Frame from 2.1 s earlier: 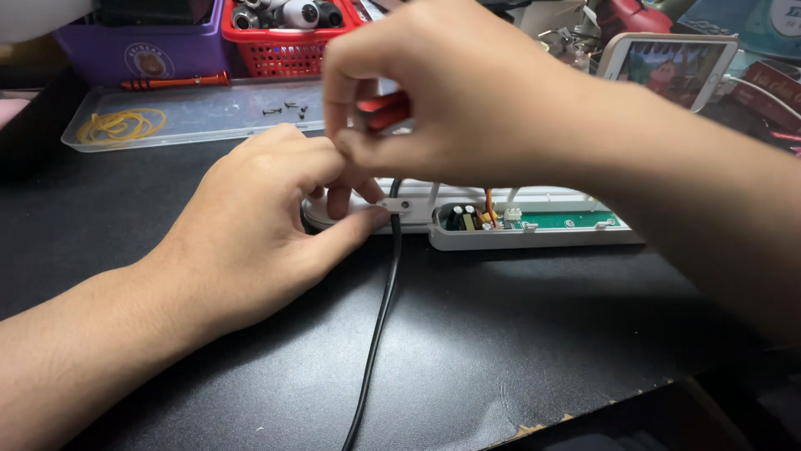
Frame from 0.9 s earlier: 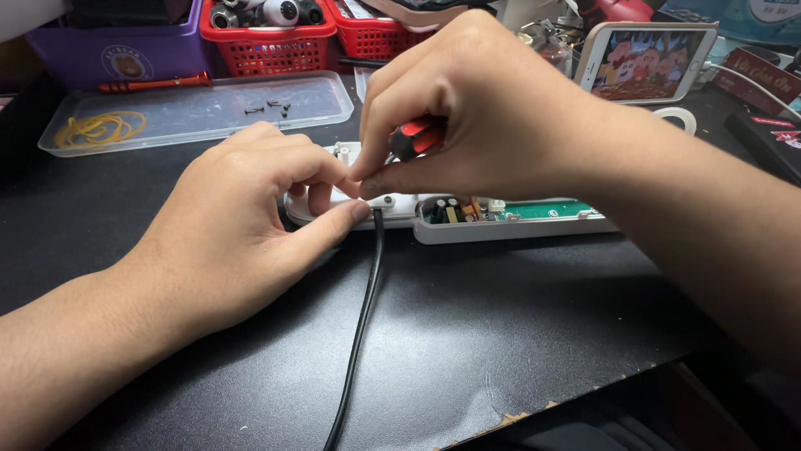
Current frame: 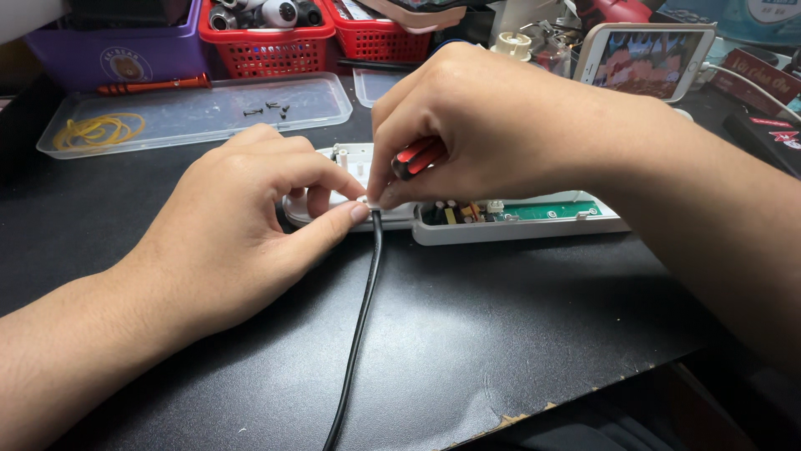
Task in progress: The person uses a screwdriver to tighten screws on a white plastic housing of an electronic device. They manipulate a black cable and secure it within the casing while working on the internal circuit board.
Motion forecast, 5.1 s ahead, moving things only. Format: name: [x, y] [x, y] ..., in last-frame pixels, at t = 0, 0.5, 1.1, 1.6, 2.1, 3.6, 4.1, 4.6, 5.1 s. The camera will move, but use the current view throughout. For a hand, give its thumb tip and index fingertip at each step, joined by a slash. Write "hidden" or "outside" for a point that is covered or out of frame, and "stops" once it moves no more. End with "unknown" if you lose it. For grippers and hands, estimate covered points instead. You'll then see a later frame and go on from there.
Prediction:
red-handled screwdriver: [417, 158] [406, 156] [397, 151] [399, 138] [438, 34] [408, 70] [410, 62] [411, 61] [401, 74]
left hand: [361, 210]/[363, 211] [360, 212]/[362, 212] [358, 213]/[357, 213] [360, 212]/[356, 213] [359, 209]/[360, 219] [365, 214]/[344, 227] stops
right hand: [383, 207]/[376, 207] [376, 216]/[367, 200] [370, 208]/[362, 199] [381, 170]/[355, 172] outside/[407, 9] outside/[387, 56] outside/[393, 36] outside/[400, 37] [413, 13]/[389, 13]

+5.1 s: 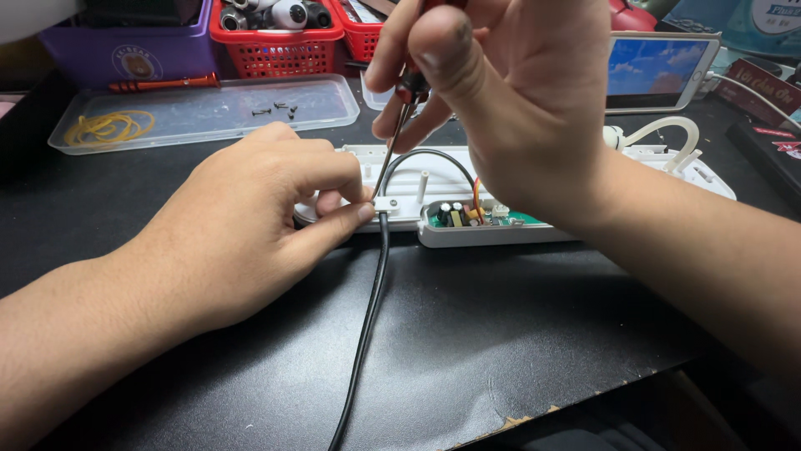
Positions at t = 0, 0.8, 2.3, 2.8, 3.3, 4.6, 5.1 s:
red-handled screwdriver: [413, 83] [389, 88] [383, 82] [381, 80] [384, 87] [378, 86] [385, 92]
right hand: [428, 27]/[402, 23] [380, 66]/outside [368, 75]/outside [405, 38]/outside [374, 69]/outside [406, 45]/outside [378, 70]/outside

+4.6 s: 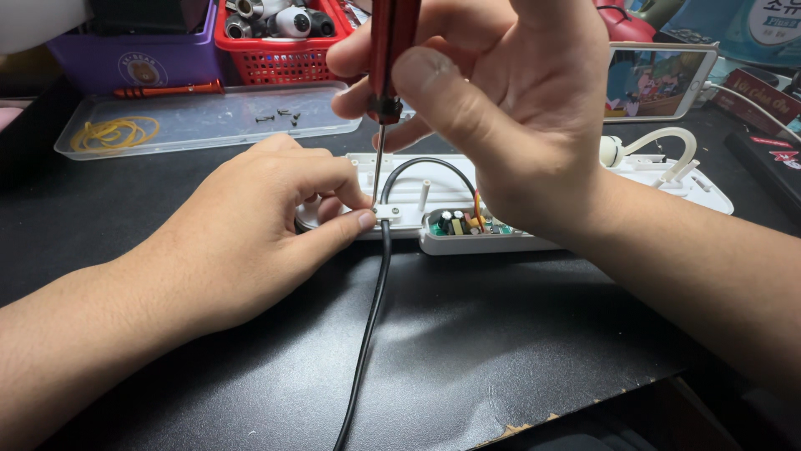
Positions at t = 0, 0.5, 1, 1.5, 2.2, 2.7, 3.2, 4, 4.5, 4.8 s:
red-handled screwdriver: [386, 100] [392, 106] [388, 101] [386, 102] [404, 95] [397, 90] [392, 98] [389, 98] [379, 98] [381, 99]
right hand: [413, 62]/outside [385, 84]/outside [402, 71]/outside [378, 74]/[403, 22] [377, 71]/[395, 57] [413, 40]/[368, 63] [378, 62]/[376, 68] [414, 56]/[375, 39] [387, 66]/[385, 50] [387, 67]/[386, 50]

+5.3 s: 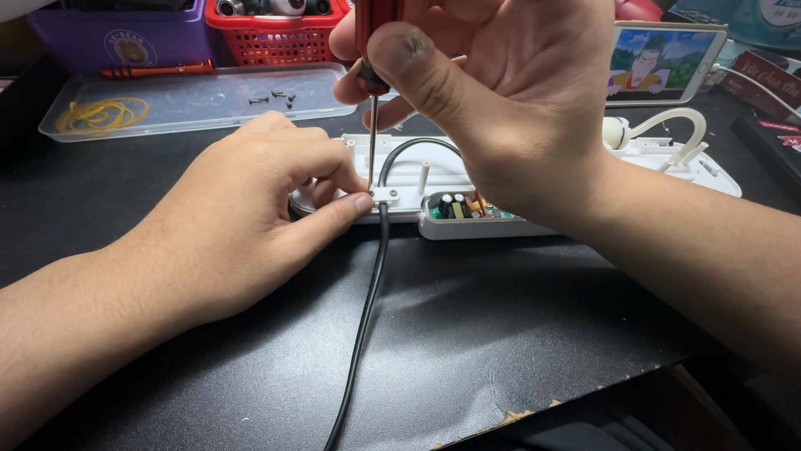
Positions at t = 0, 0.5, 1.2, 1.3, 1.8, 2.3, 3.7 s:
left hand: [365, 205]/[349, 218] [365, 207]/[348, 218] [363, 205]/[347, 218] [363, 205]/[347, 218] [364, 205]/[349, 216] [367, 206]/[357, 209] [368, 203]/[361, 204]
right hand: [377, 40]/[376, 26] [378, 43]/[377, 24] [383, 45]/[385, 6] [381, 45]/[389, 4] [383, 45]/[385, 19] [387, 43]/[375, 43] [398, 51]/outside

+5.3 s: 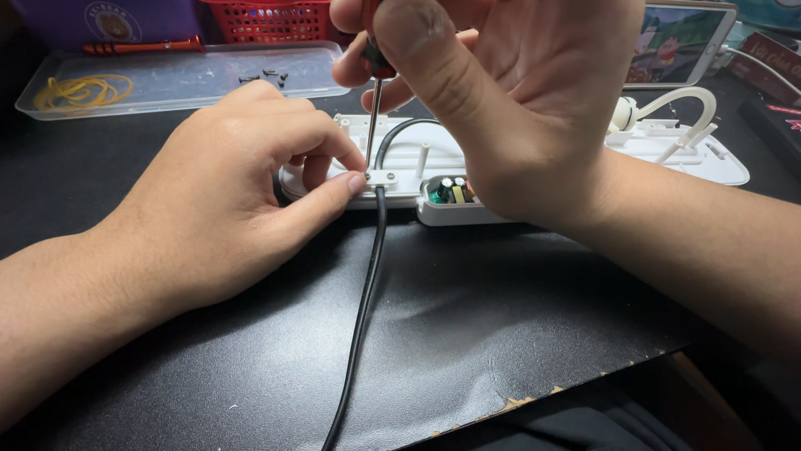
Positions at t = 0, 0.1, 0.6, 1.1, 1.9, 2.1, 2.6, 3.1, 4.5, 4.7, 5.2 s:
red-handled screwdriver: [380, 58] [379, 58] [378, 61] [377, 67] [376, 60] [377, 61] [377, 57] [435, 17] [443, 42] [440, 45] [440, 48]
small metal bracket: hidden hidden hidden hidden hidden hidden hidden [444, 87] [418, 83] stops
left hand: [360, 183]/[353, 187] [360, 184]/[353, 187] [359, 186]/[356, 189] [360, 186]/[351, 190] [359, 183]/[352, 187] [360, 183]/[353, 186] [360, 183]/[353, 186] [352, 168]/[350, 164] [335, 135]/[344, 114] [334, 119]/[338, 102] [339, 112]/[339, 91]
right hand: [475, 12]/outside [477, 19]/outside [488, 3]/outside [468, 14]/outside [435, 54]/[432, 34] [433, 67]/[429, 47] [442, 80]/[437, 62] [446, 82]/[441, 67] [430, 82]/[424, 74] [427, 87]/[423, 80] [428, 87]/[427, 81]

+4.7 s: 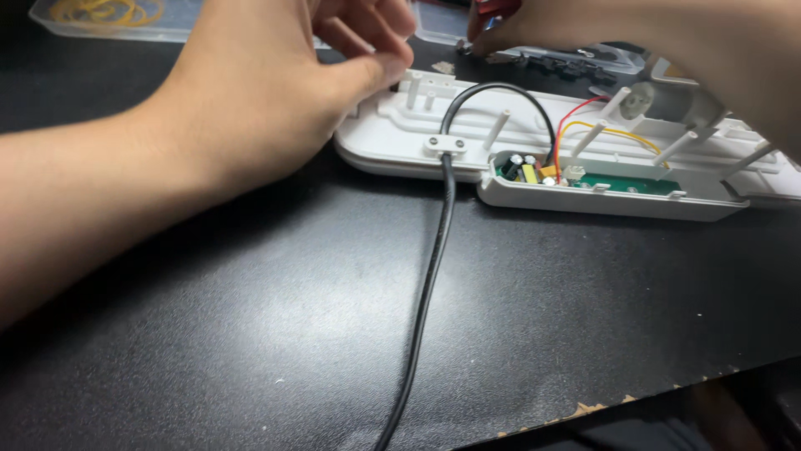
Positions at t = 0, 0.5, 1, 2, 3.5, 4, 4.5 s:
red-handled screwdriver: [496, 6] [494, 10] [499, 3] [490, 13] hidden outside outside
small metal bracket: [464, 48] [464, 44] [462, 43] [455, 51] hidden [433, 40] [424, 35]
left hand: [396, 62]/[405, 42] [402, 54]/[406, 30] [399, 67]/[411, 33] [398, 70]/[413, 35] [417, 55]/[414, 16] [415, 62]/[410, 3] [414, 68]/[410, 7]
right hand: [475, 51]/[470, 44] [475, 52]/[473, 47] [480, 51]/[474, 40] [473, 49]/[467, 45] outside/[464, 29] [446, 29]/[426, 23] [436, 21]/[422, 11]

